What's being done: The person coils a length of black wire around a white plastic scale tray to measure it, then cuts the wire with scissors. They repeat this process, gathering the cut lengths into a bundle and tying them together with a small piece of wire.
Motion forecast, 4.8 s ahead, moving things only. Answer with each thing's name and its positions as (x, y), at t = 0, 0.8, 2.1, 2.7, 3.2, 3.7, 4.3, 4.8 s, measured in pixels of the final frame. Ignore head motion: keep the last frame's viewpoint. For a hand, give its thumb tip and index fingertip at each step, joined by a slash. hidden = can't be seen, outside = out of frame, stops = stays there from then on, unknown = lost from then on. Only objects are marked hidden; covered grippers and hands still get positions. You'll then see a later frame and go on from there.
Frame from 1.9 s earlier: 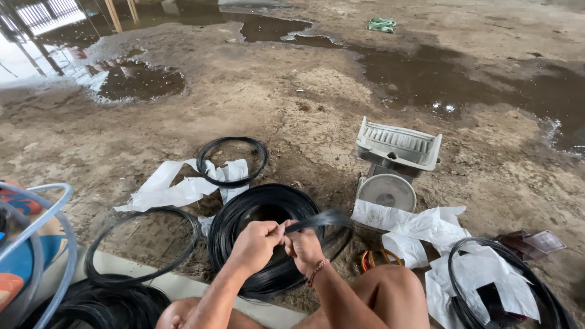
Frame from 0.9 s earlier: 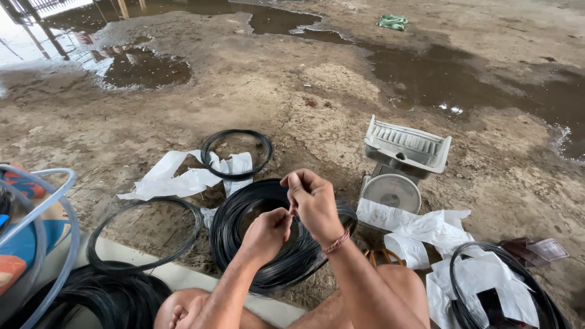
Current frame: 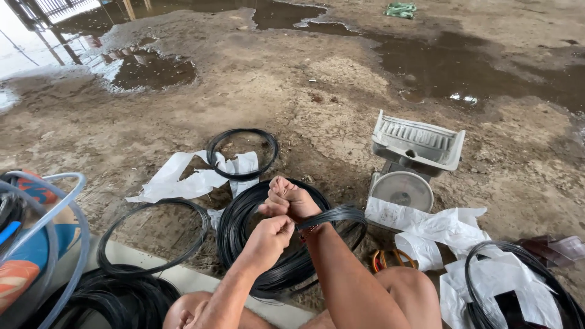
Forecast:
small coil of black wire: (333, 230) (339, 221) (343, 227) (330, 225) (332, 221) (332, 214) stops
left hand: (293, 224)/(280, 237) (281, 223)/(288, 231) (288, 220)/(296, 224) (286, 220)/(288, 232) (287, 220)/(294, 225) (291, 220)/(293, 224) (296, 219)/(287, 229) (296, 217)/(287, 228)
right hand: (275, 188)/(280, 192) (308, 201)/(297, 213) (290, 200)/(288, 202) (297, 219)/(301, 217) (304, 215)/(302, 223) (299, 222)/(300, 228) (297, 222)/(301, 224) (312, 214)/(293, 212)

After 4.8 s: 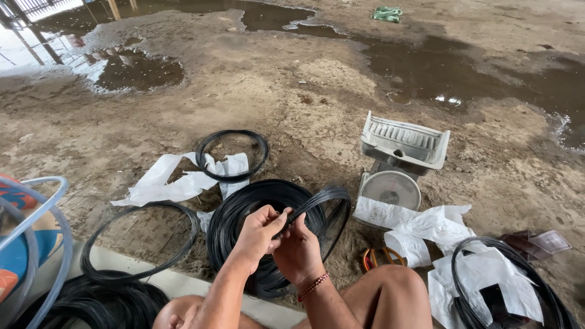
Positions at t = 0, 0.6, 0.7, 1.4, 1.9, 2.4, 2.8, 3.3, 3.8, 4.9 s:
small coil of black wire: (318, 214) (305, 215) (300, 214) (268, 195) (288, 222) (289, 229) (294, 233) (279, 234) (287, 197) hidden
left hand: (286, 216)/(277, 227) (272, 210)/(256, 221) (264, 208)/(251, 219) (192, 214)/(186, 208) (273, 216)/(271, 210) (281, 225)/(278, 227) (286, 212)/(286, 221) (284, 202)/(287, 222) (247, 192)/(258, 211) unknown
right hand: (302, 213)/(282, 211) (312, 240)/(312, 237) (319, 238)/(341, 229) (329, 182)/(335, 194) (289, 215)/(292, 212) (298, 218)/(300, 217) (290, 218)/(288, 217) (284, 212)/(291, 212) (368, 197)/(366, 197) (327, 195)/(336, 195)

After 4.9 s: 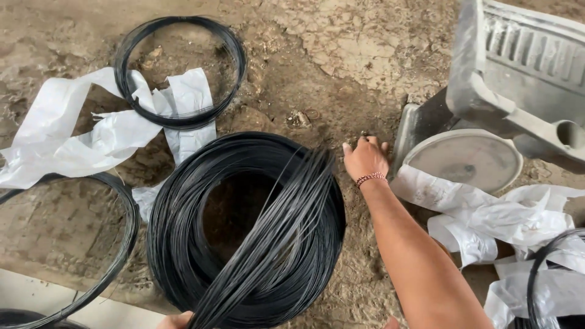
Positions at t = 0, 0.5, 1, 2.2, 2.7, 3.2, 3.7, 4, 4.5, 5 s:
small coil of black wire: hidden (282, 236) hidden (296, 275) outside outside outside outside outside (361, 311)
short thin tie wire: hidden hidden (358, 148) (333, 310) outside outside (293, 285) (282, 285) outside outside
right hand: (347, 148)/(359, 144) (358, 137)/(368, 132) (357, 138)/(362, 137) (349, 304)/(338, 293) outside outside (286, 284)/(292, 293) (287, 317)/(277, 288) outside/(294, 266) outside

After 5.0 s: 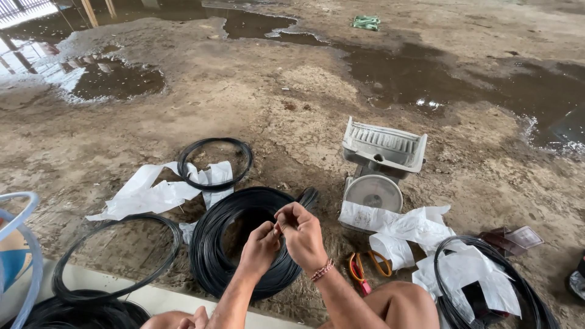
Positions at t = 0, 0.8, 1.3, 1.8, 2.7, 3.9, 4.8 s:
small coil of black wire: (302, 208) (297, 213) (292, 224) (288, 214) (295, 208) (287, 211) (307, 233)
short thin tie wire: (277, 222) (270, 206) (271, 211) (273, 240) (265, 217) (269, 240) (285, 272)
left hand: (279, 225)/(276, 242) (275, 232)/(274, 239) (274, 228)/(278, 237) (269, 225)/(260, 238) (272, 225)/(279, 230) (265, 227)/(256, 242) (282, 253)/(277, 271)
right hand: (281, 217)/(278, 220) (277, 216)/(274, 225) (268, 208)/(270, 211) (285, 232)/(291, 241) (265, 211)/(272, 217) (271, 230)/(278, 235) (290, 254)/(291, 265)

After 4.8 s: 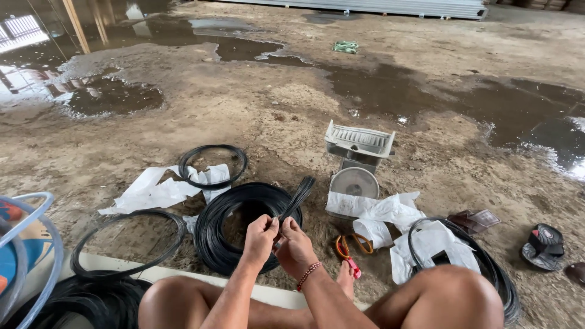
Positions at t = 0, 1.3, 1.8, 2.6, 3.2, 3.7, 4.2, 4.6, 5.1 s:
small coil of black wire: (296, 201) (306, 235) (301, 237) (302, 239) (302, 235) (307, 236) stops
left hand: (276, 219)/(272, 233) (299, 239)/(290, 226) (301, 231)/(296, 235) (303, 229)/(297, 238) (301, 226)/(294, 239) (290, 215)/(296, 240) (301, 218)/(300, 239) stops
right hand: (283, 218)/(284, 226) (325, 226)/(310, 222) (310, 221)/(299, 207) (303, 224)/(305, 218) (305, 218)/(311, 218) (309, 220)/(315, 219) (312, 220)/(320, 224) (304, 215)/(309, 217) (306, 210)/(304, 206)

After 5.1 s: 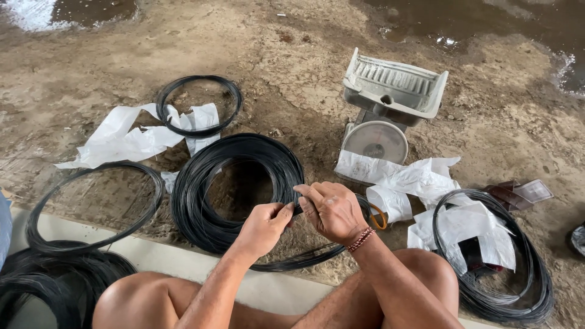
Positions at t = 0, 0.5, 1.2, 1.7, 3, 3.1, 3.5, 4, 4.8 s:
small coil of black wire: (306, 233) (305, 235) (306, 233) (306, 236) (196, 153) (191, 158) (240, 190) (250, 202) (257, 208)
left hand: (291, 207)/(293, 228) (288, 203)/(291, 225) (289, 202)/(294, 227) (302, 205)/(302, 219) (111, 208)/(141, 215) (111, 213)/(136, 221) (165, 222)/(182, 237) (176, 216)/(187, 232) (204, 198)/(214, 213)
right hand: (301, 201)/(299, 191) (299, 210)/(284, 184) (294, 208)/(296, 205) (299, 212)/(300, 215) (312, 211)/(319, 205) (314, 213)/(320, 207) (299, 186)/(333, 153) (312, 174)/(326, 189) (330, 194)/(332, 184)

